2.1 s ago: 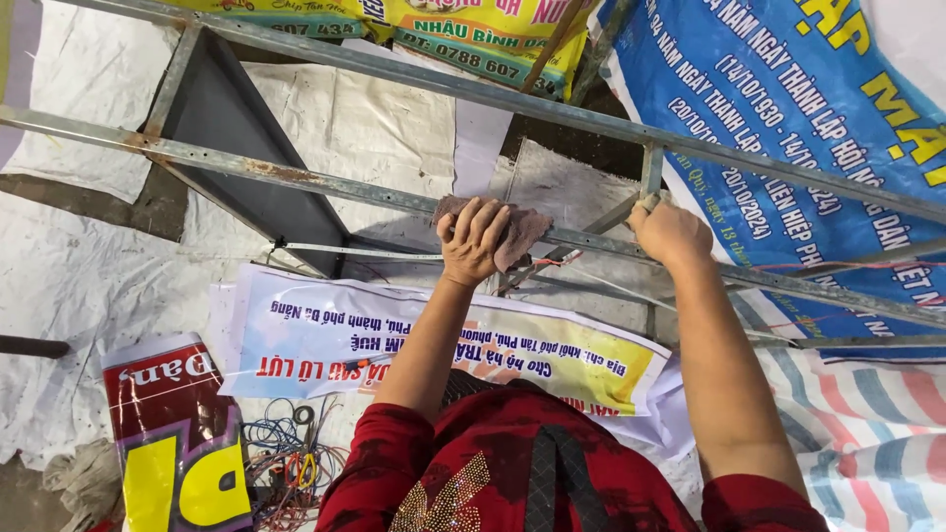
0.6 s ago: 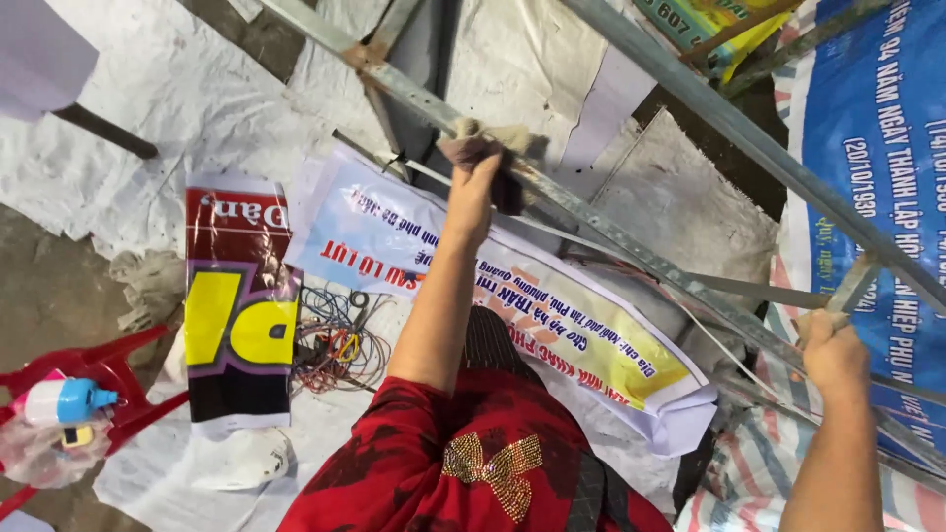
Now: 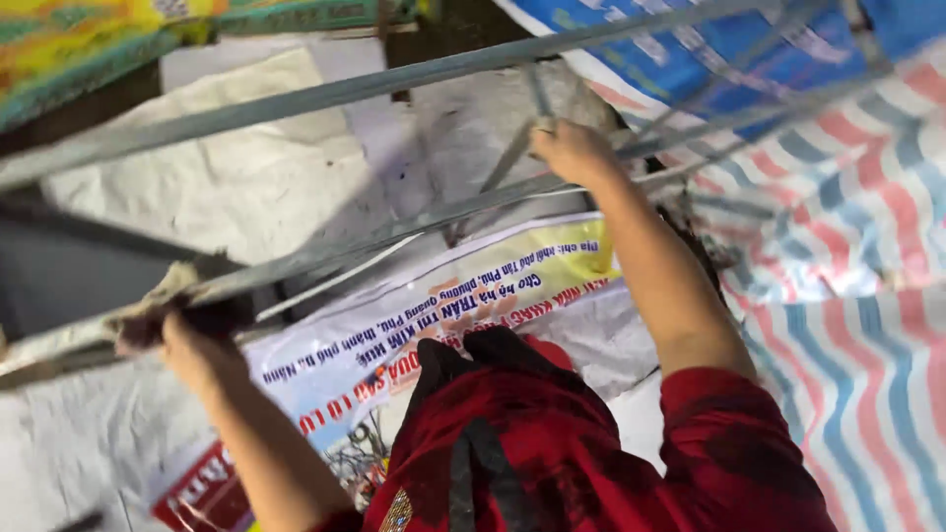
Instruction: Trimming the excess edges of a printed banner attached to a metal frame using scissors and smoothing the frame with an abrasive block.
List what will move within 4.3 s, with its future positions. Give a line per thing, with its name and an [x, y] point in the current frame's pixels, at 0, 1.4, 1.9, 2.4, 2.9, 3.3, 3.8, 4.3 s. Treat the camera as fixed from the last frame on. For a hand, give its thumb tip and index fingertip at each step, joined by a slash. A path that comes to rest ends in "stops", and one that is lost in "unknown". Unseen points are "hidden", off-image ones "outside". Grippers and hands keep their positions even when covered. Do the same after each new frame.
brownish cloth rag: [166, 307] [580, 139] [533, 77] [527, 65] [559, 160] [496, 65] [495, 61] [492, 75]
small abrasive block: [544, 127] [801, 178] [752, 71] [749, 71] [760, 75] [788, 63] [563, 7] [569, 55]
left hand: [177, 297]/[181, 299] [571, 159]/[575, 107] [554, 107]/[514, 90] [549, 87]/[519, 97] [561, 151]/[536, 167] [513, 75]/[491, 48] [510, 80]/[487, 39] [497, 81]/[479, 48]
right hand: [528, 130]/[544, 145] [813, 177]/[808, 175] [744, 68]/[762, 64] [744, 69]/[751, 73] [749, 73]/[764, 75] [791, 58]/[794, 62] [542, 49]/[547, 55] [569, 76]/[579, 49]

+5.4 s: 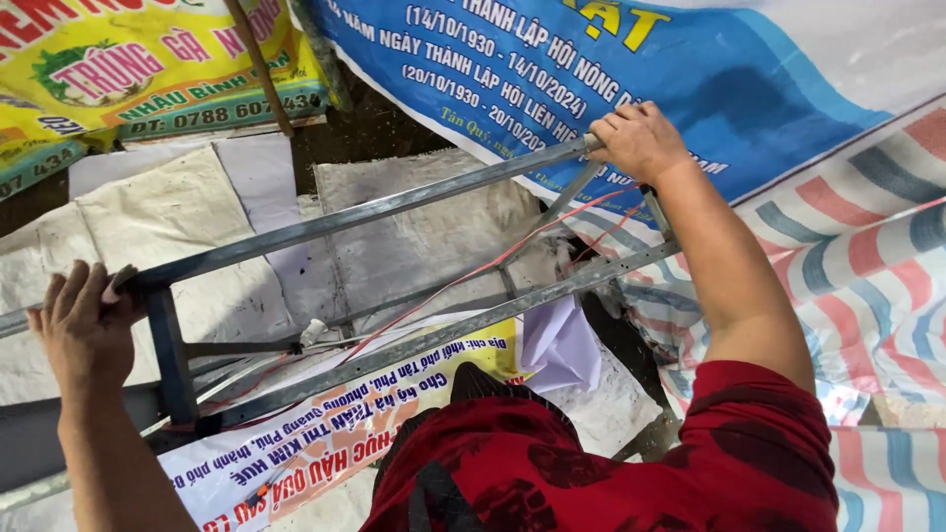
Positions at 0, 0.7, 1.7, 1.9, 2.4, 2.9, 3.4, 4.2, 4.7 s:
brownish cloth rag: [115, 291] [133, 288] [119, 290] [148, 259] [347, 208] [467, 179] [589, 144] [254, 246] [107, 403]
small abrasive block: [594, 143] [337, 227] [389, 200] [497, 166] [546, 240] [580, 230] [574, 237] [583, 228] [503, 328]
left hand: [113, 291]/[105, 267] [145, 284]/[113, 261] [123, 286]/[94, 265] [160, 257]/[167, 228] [345, 214]/[338, 203] [491, 206]/[453, 186] [583, 157]/[609, 130] [255, 251]/[234, 239] [99, 403]/[80, 387]
right hand: [590, 154]/[598, 137] [323, 243]/[357, 221] [382, 203]/[408, 205] [488, 167]/[501, 172] [541, 222]/[535, 205] [576, 222]/[581, 208] [573, 224]/[584, 220] [579, 219]/[592, 215] [491, 325]/[493, 302]

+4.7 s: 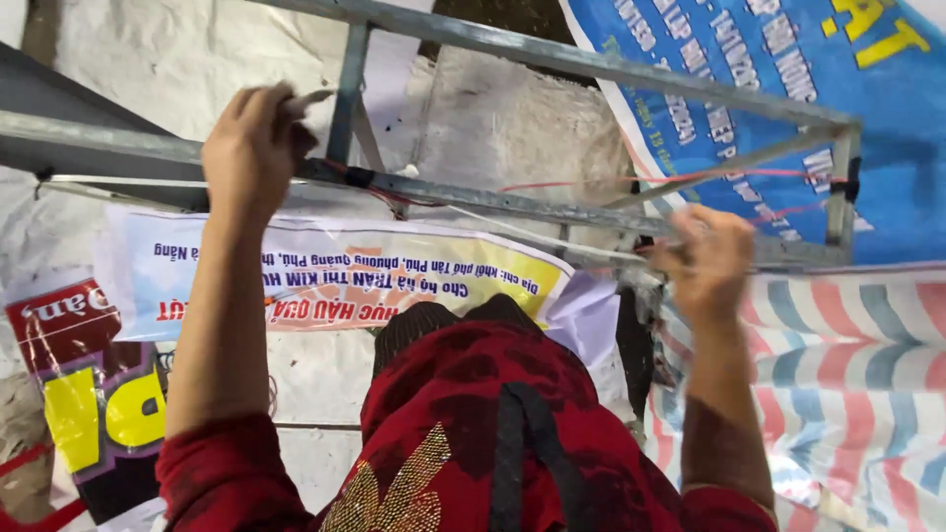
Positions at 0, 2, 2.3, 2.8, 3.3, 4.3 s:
brownish cloth rag: [300, 118] [288, 111] [280, 124] [270, 121] [274, 127] [266, 128]
small abrasive block: [668, 248] [734, 248] [718, 252] [758, 268] [713, 255] [687, 278]
left hand: [294, 113]/[289, 88] [283, 99]/[296, 106] [261, 112]/[267, 123] [252, 114]/[255, 137] [253, 125]/[256, 137] [247, 120]/[246, 140]
right hand: [655, 241]/[676, 219] [721, 248]/[737, 231] [688, 250]/[729, 230] [757, 262]/[765, 253] [683, 253]/[717, 232] [664, 278]/[685, 254]

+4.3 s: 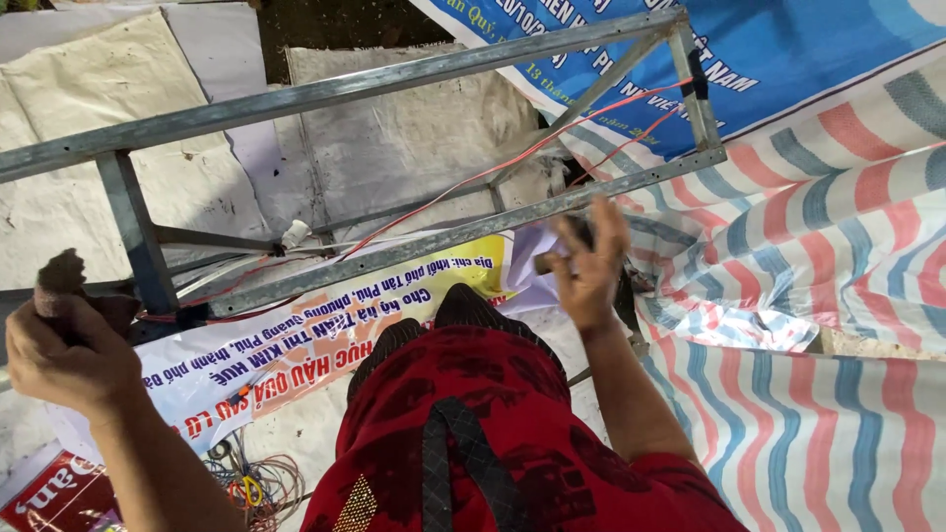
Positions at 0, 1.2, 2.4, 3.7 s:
brownish cloth rag: [71, 293] [547, 217] hidden hidden
small abrasive block: [571, 239] [585, 225] [278, 322] hidden
left hand: [41, 298]/[55, 316] [534, 235]/[546, 196] [279, 501]/[279, 506] [287, 495]/[292, 484]
right hand: [551, 248]/[558, 217] [581, 206]/[584, 181] [253, 314]/[240, 284] [353, 406]/[347, 399]

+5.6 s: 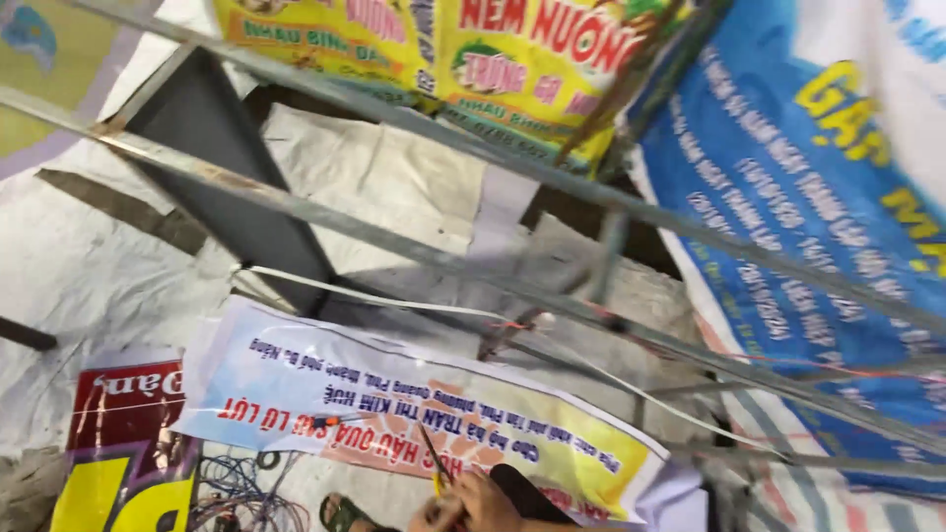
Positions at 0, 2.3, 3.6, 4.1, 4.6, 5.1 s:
brownish cloth rag: hidden [846, 496] [601, 257] [604, 255] [616, 258] [622, 260]
scissors with red and yellow handles: [440, 473] [931, 498] outside outside outside outside
left hand: [461, 496]/[457, 496] [879, 509]/[898, 525] [598, 246]/[597, 237] [600, 249]/[598, 236] [611, 248]/[611, 244] [617, 250]/[613, 243]
right hand: [451, 502]/[451, 494] outside/[939, 450] outside outside outside outside

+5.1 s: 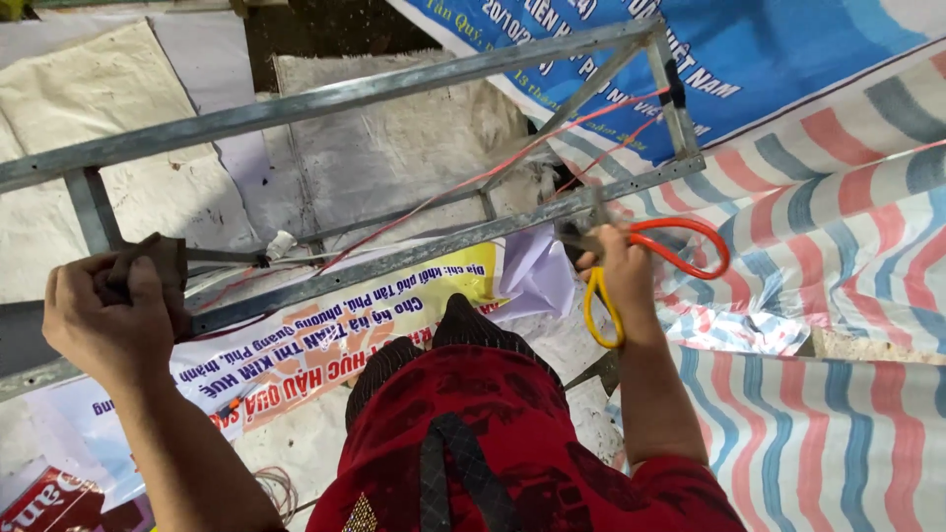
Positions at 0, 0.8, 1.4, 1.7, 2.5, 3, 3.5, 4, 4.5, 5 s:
scissors with red and yellow handles: [609, 239] [589, 246] [597, 267] [597, 268] [595, 271] [597, 273] [601, 265] [630, 254] [644, 251] [631, 257]
right hand: [605, 231]/[589, 237] [592, 235]/[575, 244] [588, 262]/[589, 282] [589, 255]/[603, 263] [601, 254]/[603, 270] [601, 256]/[604, 277] [604, 257]/[604, 275] [628, 258]/[624, 274] [637, 256]/[637, 267] [626, 252]/[625, 264]

